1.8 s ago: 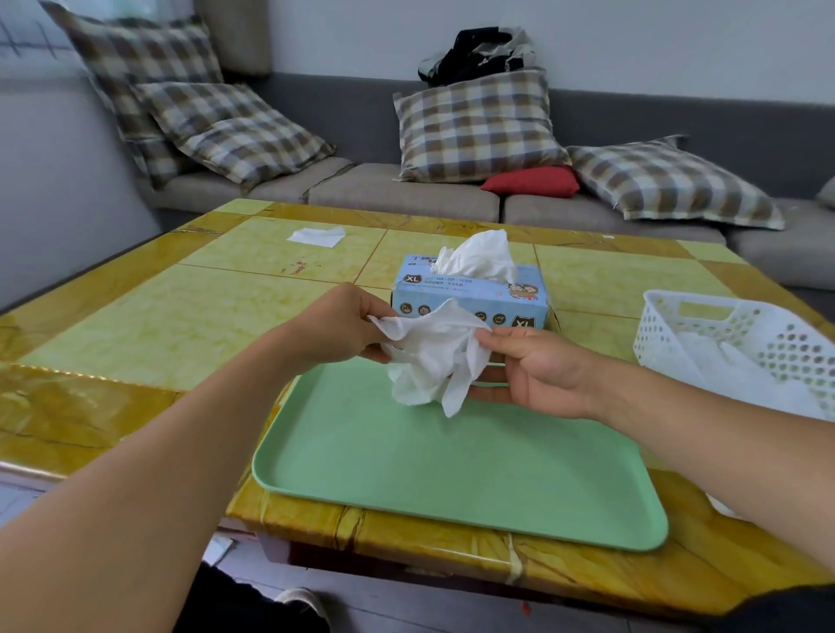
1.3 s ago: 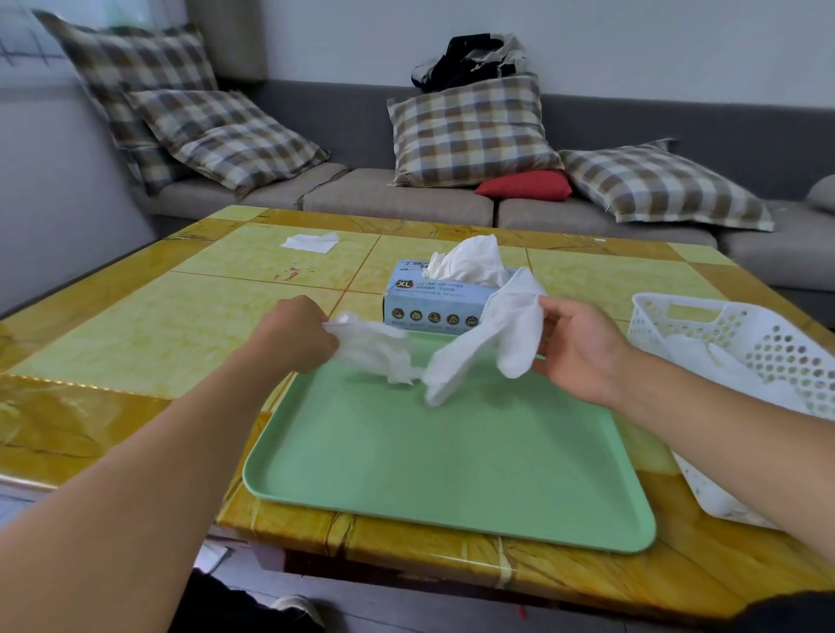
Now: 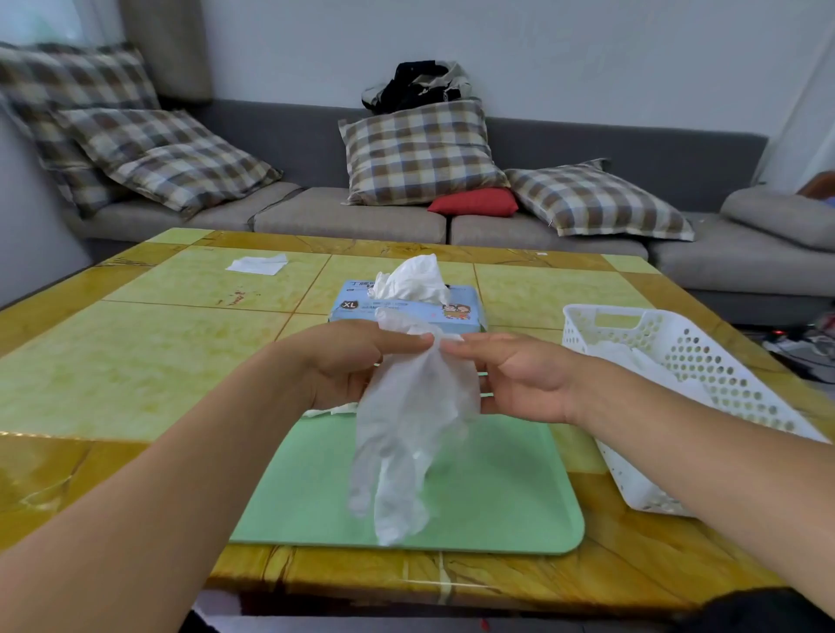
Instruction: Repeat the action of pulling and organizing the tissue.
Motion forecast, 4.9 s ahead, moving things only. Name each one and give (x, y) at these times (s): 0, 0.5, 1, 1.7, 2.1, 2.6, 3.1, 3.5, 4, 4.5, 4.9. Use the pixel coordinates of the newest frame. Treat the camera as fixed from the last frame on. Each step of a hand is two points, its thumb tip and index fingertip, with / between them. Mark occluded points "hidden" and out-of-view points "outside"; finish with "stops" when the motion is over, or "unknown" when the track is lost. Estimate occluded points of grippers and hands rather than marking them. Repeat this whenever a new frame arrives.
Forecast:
white disposable glove: (415, 418) (435, 376) (433, 445) (420, 487) stops
white disposable glove: (333, 410) (333, 410) (333, 410) (301, 392) (362, 309) (393, 299) (435, 328) (425, 343) (422, 358) (426, 360) (441, 369)
left hand: (433, 346)/(439, 356) (396, 398)/(418, 394) (428, 516)/(425, 481) (283, 396)/(279, 376) (366, 327)/(374, 319) (402, 275)/(398, 297) (413, 284)/(415, 293) (404, 263)/(418, 270) (443, 297)/(461, 306) (402, 240)/(451, 279) (414, 291)/(429, 296)
right hand: (438, 350)/(429, 356) (463, 390)/(460, 383) (474, 477)/(476, 484) (378, 468)/(375, 399) (356, 394)/(375, 250) (427, 290)/(418, 304) (452, 280)/(489, 304) (464, 272)/(469, 272) (408, 319)/(430, 247) (430, 278)/(454, 284) (445, 318)/(428, 311)

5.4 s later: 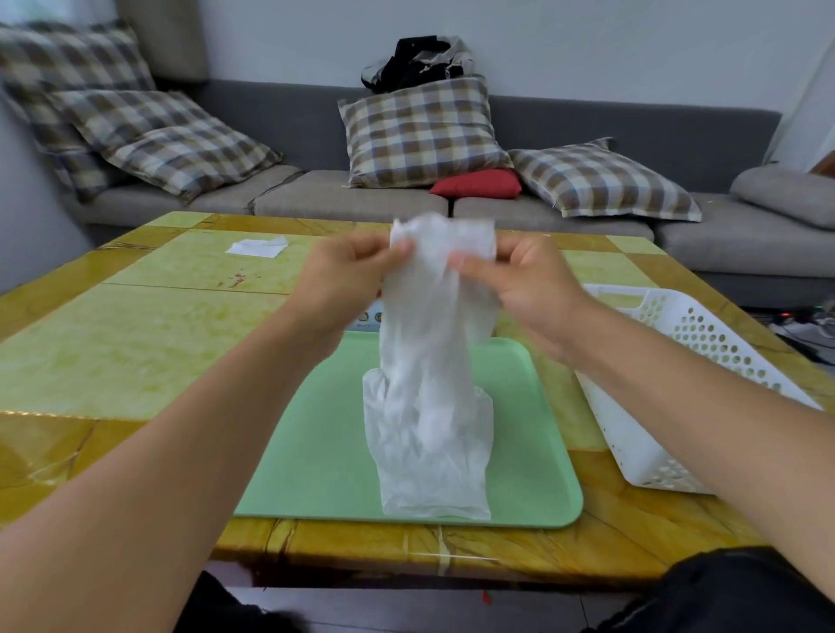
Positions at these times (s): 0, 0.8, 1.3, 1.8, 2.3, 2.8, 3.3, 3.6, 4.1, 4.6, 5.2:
white disposable glove: (434, 480) (434, 480) (434, 480) (434, 480) (434, 480) (434, 480) (439, 449) (441, 432) (446, 403) (515, 363) outside
white disposable glove: (433, 326) (434, 379) (427, 416) (427, 438) (432, 445) (425, 441) (423, 441) (423, 441) (436, 376) (463, 335) (752, 305)
left hand: (409, 246)/(417, 255) (420, 409)/(418, 407) (403, 475)/(408, 470) (369, 428)/(394, 420) (382, 391)/(368, 380) (365, 386)/(358, 365) (374, 380)/(382, 341) (383, 485)/(401, 469) (419, 431)/(422, 374) (477, 248)/(477, 258) (725, 194)/(717, 211)
right hand: (455, 261)/(449, 252) (476, 402)/(444, 409) (470, 451)/(449, 460) (493, 459)/(455, 468) (385, 384)/(390, 371) (383, 384)/(396, 355) (438, 418)/(418, 408) (496, 504)/(443, 486) (464, 362)/(440, 360) (486, 285)/(469, 285) (781, 193)/(744, 206)

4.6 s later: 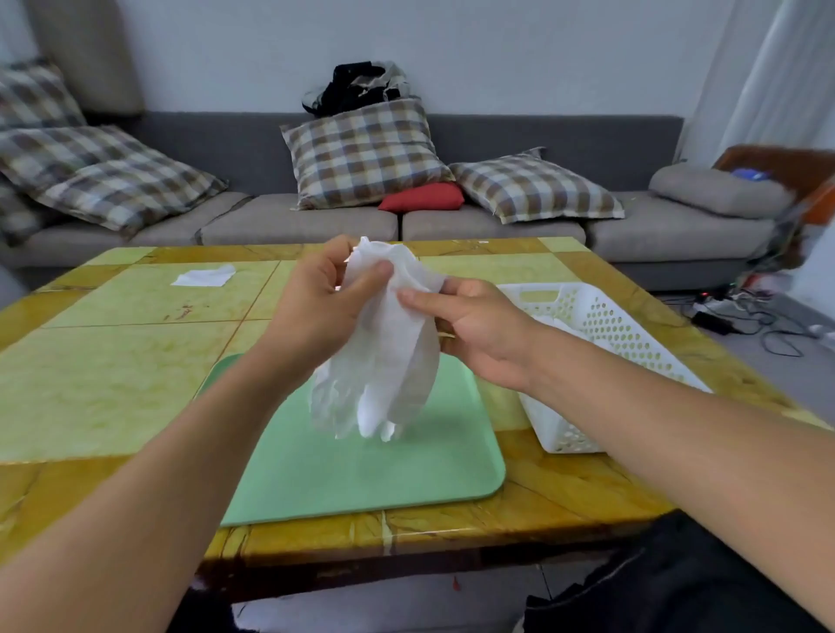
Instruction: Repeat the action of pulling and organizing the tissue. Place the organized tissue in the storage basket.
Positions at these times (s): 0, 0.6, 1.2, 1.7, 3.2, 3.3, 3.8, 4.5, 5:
white disposable glove: (376, 352) (599, 308) (576, 303) (581, 362) hidden hidden hidden hidden hidden
white disposable glove: (378, 339) (605, 292) (579, 300) (582, 356) hidden hidden hidden (555, 331) (555, 331)
bunch of white gloves: (352, 278) (352, 278) (352, 278) (352, 278) (352, 278) (352, 278) (339, 281) (356, 261) (351, 266)
left hand: (388, 264)/(389, 272) (584, 204)/(583, 218) (575, 331)/(539, 332) (565, 406)/(579, 403) (304, 330)/(272, 275) (299, 352)/(278, 291) (333, 333)/(314, 287) (336, 330)/(319, 297) (338, 331)/(325, 296)
right hand: (401, 294)/(392, 295) (624, 200)/(606, 211) (607, 334)/(603, 332) (632, 398)/(611, 398) (354, 270)/(380, 277) (336, 266)/(367, 265) (332, 289)/(347, 283) (365, 256)/(375, 254) (359, 271)/(366, 276)

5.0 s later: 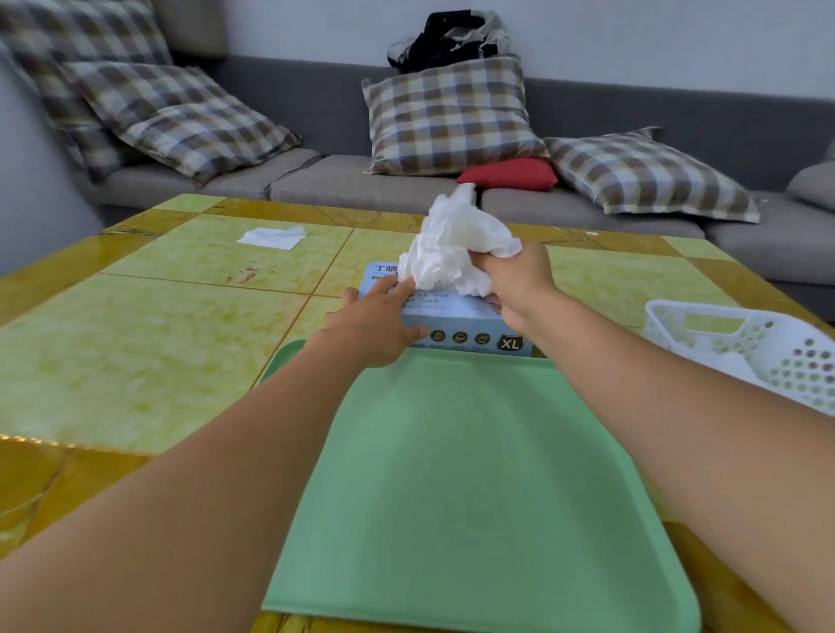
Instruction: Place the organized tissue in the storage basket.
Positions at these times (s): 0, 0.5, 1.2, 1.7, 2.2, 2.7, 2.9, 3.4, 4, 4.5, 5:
bunch of white gloves: (453, 245) (487, 223) (398, 217) (313, 389) (306, 439) (302, 438) (288, 443) (325, 427) (327, 454) (324, 470) (362, 491)
white disposable glove: hidden hidden hidden hidden hidden (371, 368) (390, 328) (501, 318) (530, 394) (571, 360) (541, 439)
left hand: (426, 328)/(412, 279) (425, 327)/(411, 284) (335, 213)/(384, 253) (312, 383)/(328, 372) (347, 427)/(321, 396) (302, 388)/(297, 382) (292, 388)/(290, 386) (299, 393)/(287, 359) (410, 406)/(358, 314) (401, 415)/(373, 363) (559, 356)/(542, 277)
right hand: (463, 253)/(471, 261) (495, 216)/(494, 209) (422, 206)/(403, 206) (314, 379)/(303, 380) (334, 423)/(337, 403) (408, 384)/(416, 376) (426, 328)/(410, 318) (508, 242)/(490, 237) (512, 287)/(473, 297) (539, 270)/(532, 277) (537, 258)/(485, 278)

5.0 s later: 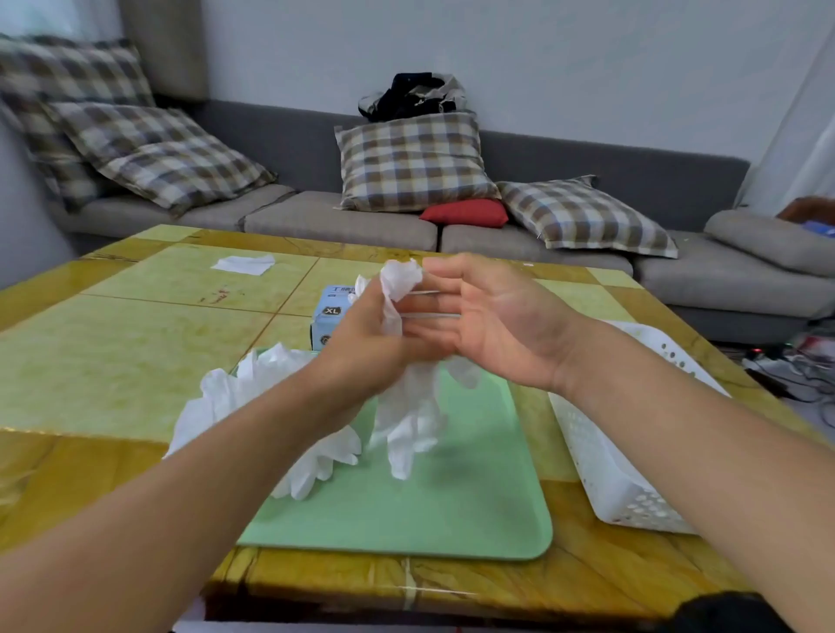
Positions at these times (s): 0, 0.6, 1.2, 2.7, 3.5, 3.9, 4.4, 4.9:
bunch of white gloves: (254, 405) (254, 405) (254, 405) (270, 442) (274, 419) (258, 397) stops
white disposable glove: (408, 385) (432, 376) (444, 356) (443, 485) stops
white disposable glove: hidden hidden hidden (311, 383) (381, 303) (410, 358) (439, 344) (449, 385)
left hand: (445, 345)/(437, 291) (408, 286)/(428, 303) (421, 375)/(433, 369) (299, 430)/(290, 344) (269, 397)/(254, 390) (418, 337)/(410, 312) (440, 304)/(452, 285) (432, 300)/(426, 304)
right hand: (416, 275)/(392, 289) (451, 305)/(440, 315) (458, 377)/(488, 373) (310, 402)/(331, 377) (395, 270)/(410, 270) (418, 335)/(404, 288) (454, 300)/(432, 308) (463, 318)/(451, 319)

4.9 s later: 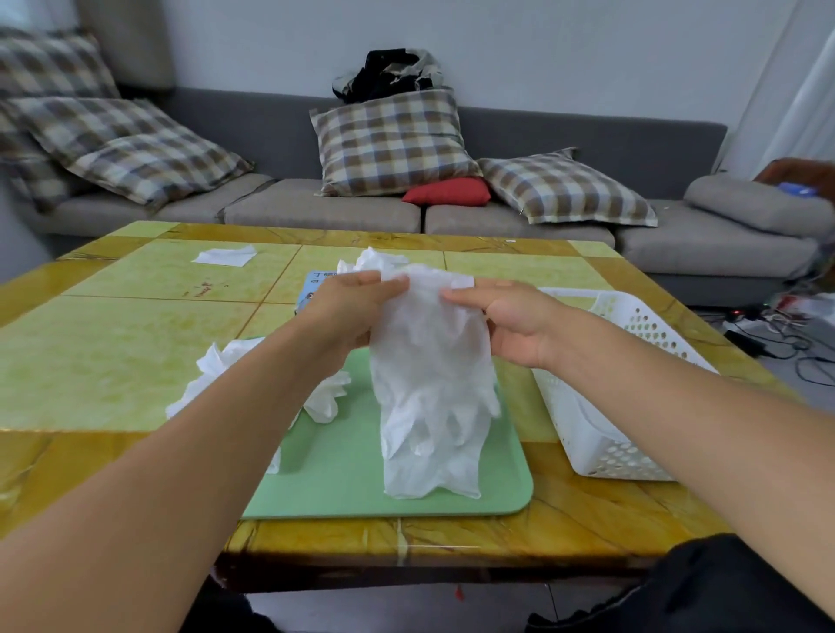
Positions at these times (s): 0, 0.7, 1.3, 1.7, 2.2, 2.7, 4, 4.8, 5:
white disposable glove: (431, 359) (424, 380) (430, 412) (429, 430) (432, 434) (400, 351) (401, 319) (417, 324) (430, 357)
left hand: (408, 278)/(404, 283) (413, 430)/(417, 421) (404, 492)/(418, 475) (387, 399)/(365, 378) (383, 390)/(374, 368) (377, 290)/(376, 284) (408, 278)/(385, 281) (422, 264)/(428, 260) (413, 276)/(413, 275)
right hand: (440, 294)/(430, 296) (456, 422)/(453, 416) (473, 505)/(467, 482) (414, 362)/(407, 349) (379, 363)/(378, 361) (394, 316)/(381, 279) (409, 280)/(405, 274) (427, 284)/(418, 261) (434, 288)/(418, 290)

